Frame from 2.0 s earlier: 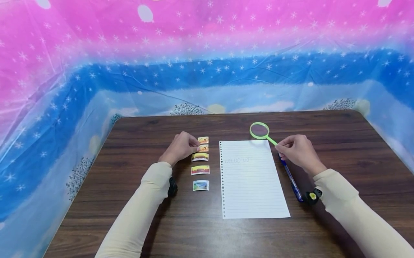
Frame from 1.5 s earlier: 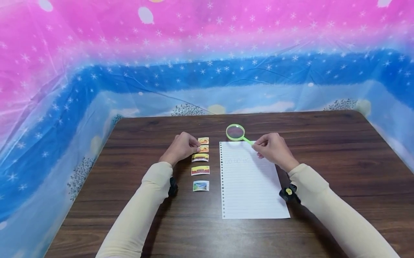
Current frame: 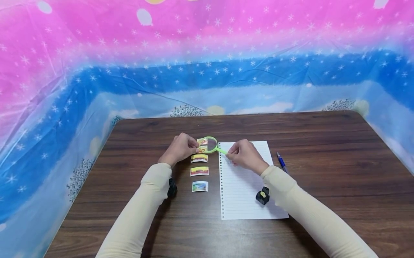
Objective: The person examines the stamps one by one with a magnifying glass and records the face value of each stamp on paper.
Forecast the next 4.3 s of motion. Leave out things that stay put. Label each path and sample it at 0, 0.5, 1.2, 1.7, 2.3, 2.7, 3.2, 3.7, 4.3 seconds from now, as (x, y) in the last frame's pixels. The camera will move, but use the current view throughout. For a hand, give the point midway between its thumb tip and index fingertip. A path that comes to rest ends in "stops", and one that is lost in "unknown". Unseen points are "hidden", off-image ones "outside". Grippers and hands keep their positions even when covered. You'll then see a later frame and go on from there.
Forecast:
green magnifying glass: (211, 146) (215, 144) (241, 137) (263, 135) (282, 141) (288, 146) stops
left hand: (196, 148) (196, 148) (196, 148) (196, 148) (196, 148) (196, 148) (196, 148) (195, 147) (209, 160)
right hand: (223, 155) (226, 154) (252, 150) (271, 150) (289, 155) (294, 160) (294, 162) (294, 162) (290, 161)

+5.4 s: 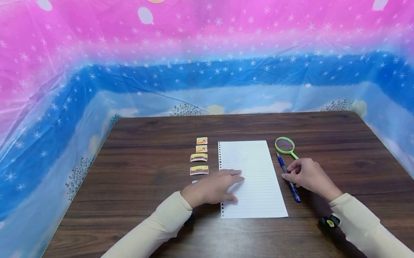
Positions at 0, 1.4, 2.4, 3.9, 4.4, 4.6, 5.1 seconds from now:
blue ballpoint pen: (289, 176) (288, 162) (287, 153) (295, 147) (294, 146) (293, 146) (288, 145)
right hand: (277, 171) (281, 162) (281, 154) (281, 146) (277, 147) (275, 147) (266, 147)

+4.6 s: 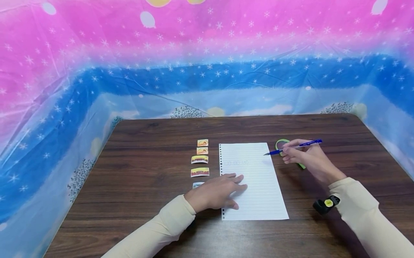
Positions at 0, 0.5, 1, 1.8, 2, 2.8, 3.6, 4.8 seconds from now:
blue ballpoint pen: (293, 148) (288, 147) (281, 149) (276, 151) (277, 152) (279, 152) stops
right hand: (275, 149) (267, 149) (259, 153) (254, 155) (255, 156) (256, 156) stops

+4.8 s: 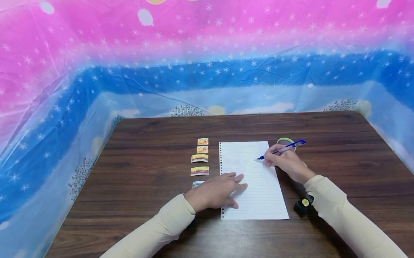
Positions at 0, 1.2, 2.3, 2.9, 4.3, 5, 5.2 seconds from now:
blue ballpoint pen: (281, 150) (282, 149) (282, 149) (284, 149) (296, 154) (299, 155) (300, 156)
left hand: (238, 193) (237, 193) (237, 193) (231, 179) (201, 138) stops
right hand: (258, 154) (259, 153) (259, 152) (260, 151) (280, 152) (288, 153) (289, 154)

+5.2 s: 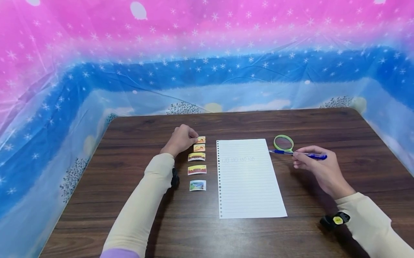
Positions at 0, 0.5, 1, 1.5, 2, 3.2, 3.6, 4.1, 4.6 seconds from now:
green magnifying glass: (286, 145) (286, 145) (286, 145) (286, 145) (286, 145) (286, 145) (286, 146) (285, 147) (270, 136)
blue ballpoint pen: (298, 153) (299, 157) (291, 165) (289, 169) (286, 172) stops
right hand: (287, 152) (291, 156) (288, 165) (283, 170) (278, 174) (292, 160) (290, 160) (289, 159) (276, 147)

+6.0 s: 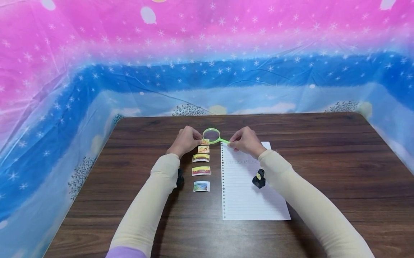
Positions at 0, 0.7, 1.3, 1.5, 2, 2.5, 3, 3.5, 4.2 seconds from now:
green magnifying glass: (214, 136) (211, 139) (214, 137) (219, 134) (248, 128) (280, 134) (293, 143) (293, 147) (293, 148)
right hand: (225, 144) (222, 146) (224, 145) (229, 143) (257, 139) (286, 147) (297, 156) (296, 160) (296, 162)

